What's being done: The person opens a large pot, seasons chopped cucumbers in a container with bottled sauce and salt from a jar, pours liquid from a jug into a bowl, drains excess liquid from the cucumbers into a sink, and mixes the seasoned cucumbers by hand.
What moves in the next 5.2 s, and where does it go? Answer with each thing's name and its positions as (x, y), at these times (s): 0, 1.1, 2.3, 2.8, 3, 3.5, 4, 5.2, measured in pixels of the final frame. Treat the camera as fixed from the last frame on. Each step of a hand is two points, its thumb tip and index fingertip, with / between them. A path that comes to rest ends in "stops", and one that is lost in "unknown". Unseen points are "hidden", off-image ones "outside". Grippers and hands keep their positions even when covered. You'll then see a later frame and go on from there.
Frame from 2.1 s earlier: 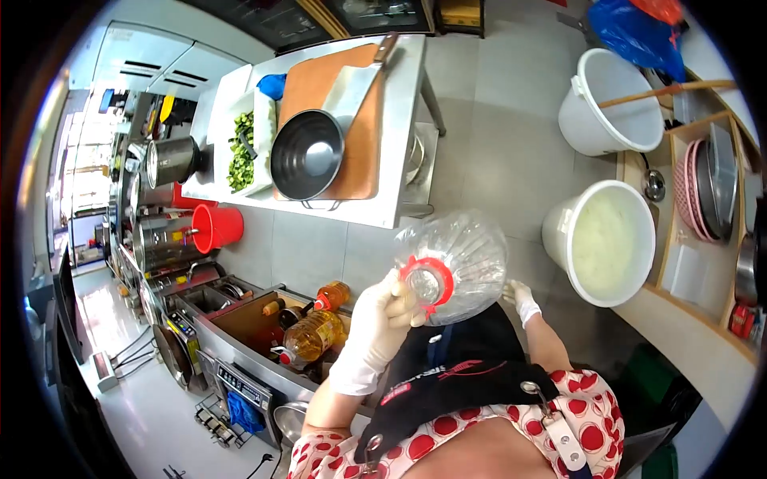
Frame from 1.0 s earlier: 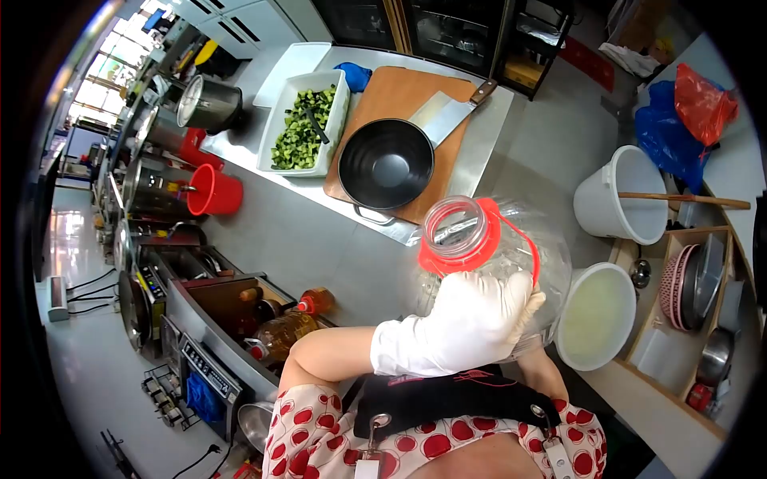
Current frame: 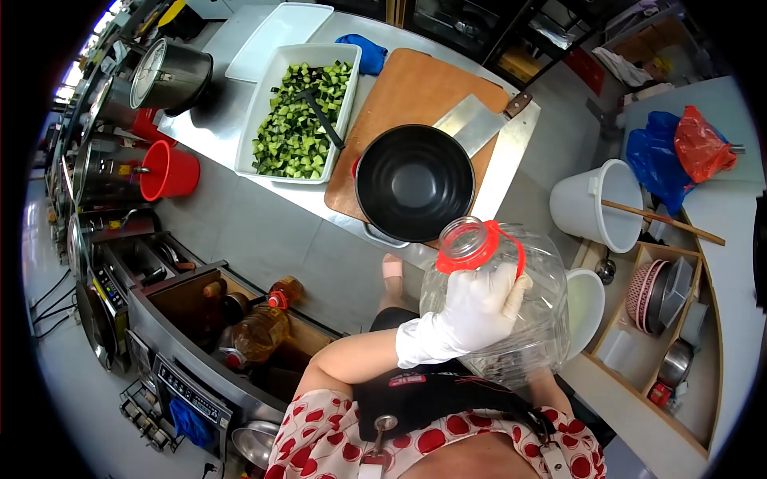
clear plastic jug with red handle: (496, 302) (505, 303) (507, 305) (508, 306) (508, 307) (508, 306) (500, 303) (391, 366)
left hand: (525, 279)/(514, 283) (512, 259)/(505, 259) (503, 254)/(500, 258) (503, 252)/(501, 259) (503, 253)/(500, 257) (500, 252)/(499, 256) (517, 270)/(504, 273) (391, 362)/(397, 367)
right hand: (534, 333)/(524, 333) (545, 342)/(534, 342) (545, 336)/(533, 337) (547, 334)/(536, 334) (548, 335)/(536, 336) (547, 335)/(535, 335) (542, 337)/(530, 338) (467, 304)/(469, 305)

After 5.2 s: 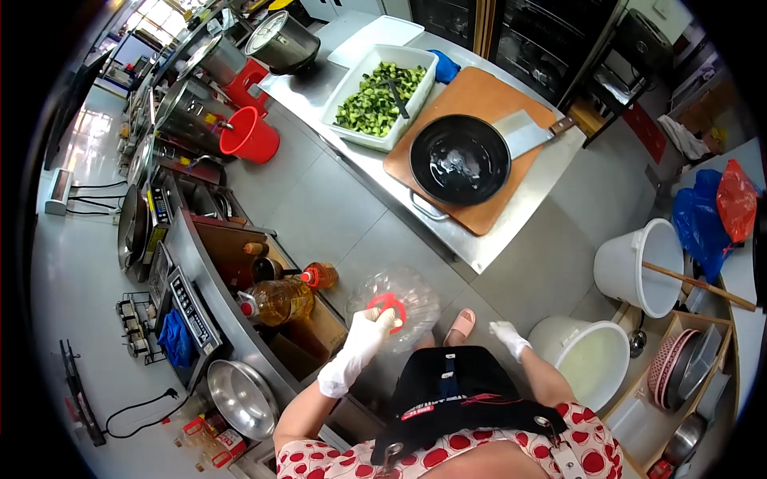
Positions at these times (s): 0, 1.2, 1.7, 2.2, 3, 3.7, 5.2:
clear plastic jug with red handle: (393, 309) (356, 271) (334, 258) stops
white rectangular container of chopped cucumbers: (380, 97) (380, 97) (380, 97) (344, 128) (281, 288) (302, 423) outside
black ladle: (395, 96) (395, 96) (395, 96) (355, 113) (279, 269) (272, 420) outside
left hand: (395, 314)/(398, 324) (356, 293)/(354, 297) (305, 209)/(308, 205) (281, 156)/(303, 163) (281, 327)/(278, 311) (326, 446)/(322, 438) outside
right hand: (489, 322)/(491, 326) (534, 140)/(533, 130) (357, 134)/(360, 133) (362, 157)/(363, 154) (327, 249)/(303, 217) (274, 374)/(261, 398) (360, 463)/(357, 464)

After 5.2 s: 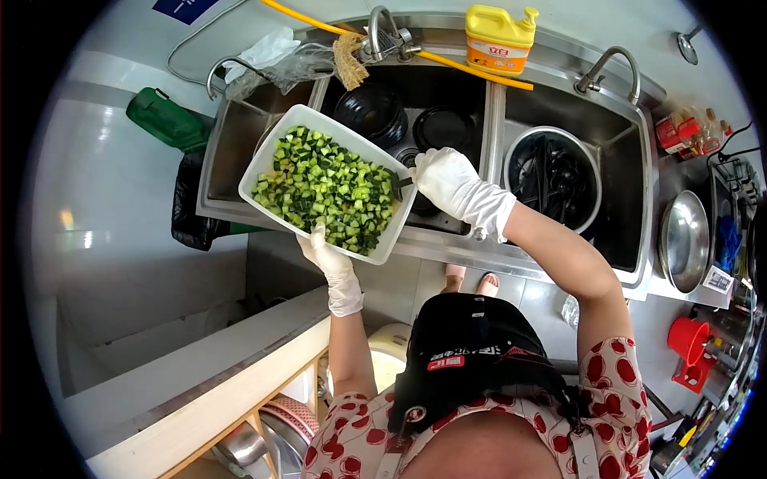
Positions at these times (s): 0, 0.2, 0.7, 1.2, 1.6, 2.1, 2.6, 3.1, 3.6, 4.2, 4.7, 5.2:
white rectangular container of chopped cucumbers: (327, 186) (333, 177) (344, 173) (349, 171) (354, 170) (355, 171) (355, 173) (352, 171) (355, 170) (358, 168) (374, 180) (614, 281)
black ladle: (404, 183) (413, 177) (423, 175) (427, 176) (433, 176) (434, 178) (434, 181) (431, 181) (432, 181) (431, 179) (463, 176) (628, 334)
left hand: (322, 227)/(304, 209) (323, 219)/(307, 203) (337, 215)/(315, 195) (341, 213)/(318, 193) (344, 213)/(320, 190) (348, 211)/(322, 192) (349, 214)/(320, 194) (346, 213)/(317, 192) (348, 212)/(317, 192) (345, 208)/(320, 187) (344, 205)/(348, 187) (590, 284)/(585, 270)
right hand: (429, 179)/(428, 172) (437, 173)/(437, 168) (447, 174)/(445, 169) (448, 174)/(448, 170) (454, 176)/(453, 172) (456, 177)/(456, 174) (455, 180)/(454, 176) (451, 181)/(451, 177) (454, 181)/(452, 176) (452, 179)/(451, 175) (490, 185)/(481, 169) (625, 361)/(636, 345)

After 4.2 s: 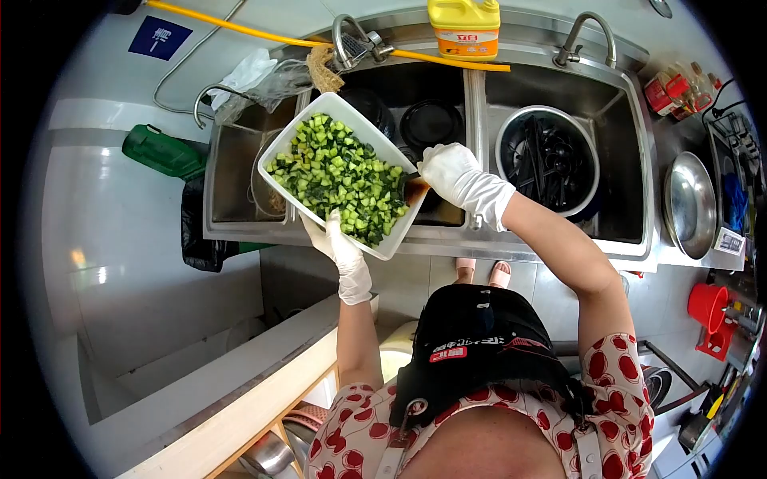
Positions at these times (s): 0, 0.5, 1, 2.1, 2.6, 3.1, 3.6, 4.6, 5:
white rectangular container of chopped cucumbers: (342, 176) (359, 185) (615, 260) (694, 452) (659, 399) stops
black ladle: (411, 177) (436, 172) (631, 311) outside (630, 426) (634, 432) (634, 432) (634, 432) (640, 422)
large black bowl: hidden hidden (673, 450) outside outside (646, 453) (669, 430) outside outside
left hand: (334, 215)/(310, 199) (333, 213)/(337, 194) (585, 264)/(580, 249) (708, 426)/(703, 421) (673, 374)/(666, 377) (676, 363)/(662, 364) (646, 303)/(633, 308) (653, 352)/(648, 352) (650, 378)/(650, 379)
right hand: (434, 173)/(433, 169) (468, 175)/(457, 161) (633, 341)/(643, 323) outside outside (630, 478)/(631, 473) (655, 457)/(665, 458) outside (615, 448)/(636, 437)

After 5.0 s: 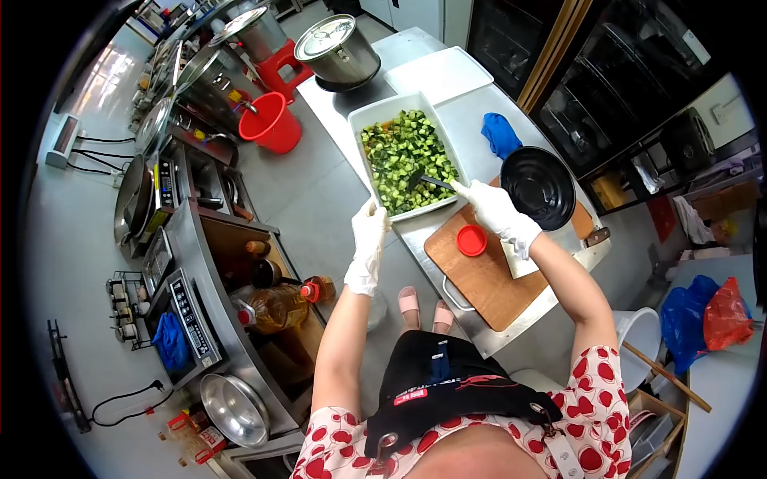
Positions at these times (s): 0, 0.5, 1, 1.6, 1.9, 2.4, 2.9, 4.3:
black ladle: (436, 182) (418, 183) (386, 122) (444, 166) (427, 176) (416, 116) (439, 158) (392, 141)
right hand: (478, 203)/(456, 181) (441, 194)/(438, 186) (408, 141)/(402, 125) (486, 194)/(464, 170) (453, 198)/(441, 179) (435, 135)/(430, 118) (476, 188)/(465, 168) (415, 160)/(408, 145)

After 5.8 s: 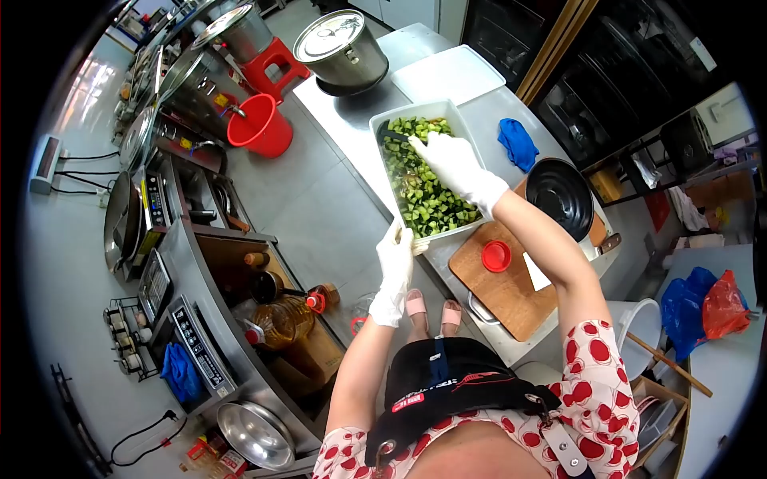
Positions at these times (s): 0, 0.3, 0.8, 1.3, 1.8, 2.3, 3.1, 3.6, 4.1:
black ladle: (397, 137) (438, 125) (455, 181) (432, 185) (440, 160) (466, 177) (444, 177) (434, 129) (457, 197)
right hand: (431, 152)/(419, 139) (461, 142)/(456, 131) (491, 211)/(479, 188) (467, 211)/(454, 186) (463, 182)/(455, 162) (490, 212)/(487, 191) (477, 209)/(460, 184) (455, 152)/(451, 137) (494, 231)/(478, 205)

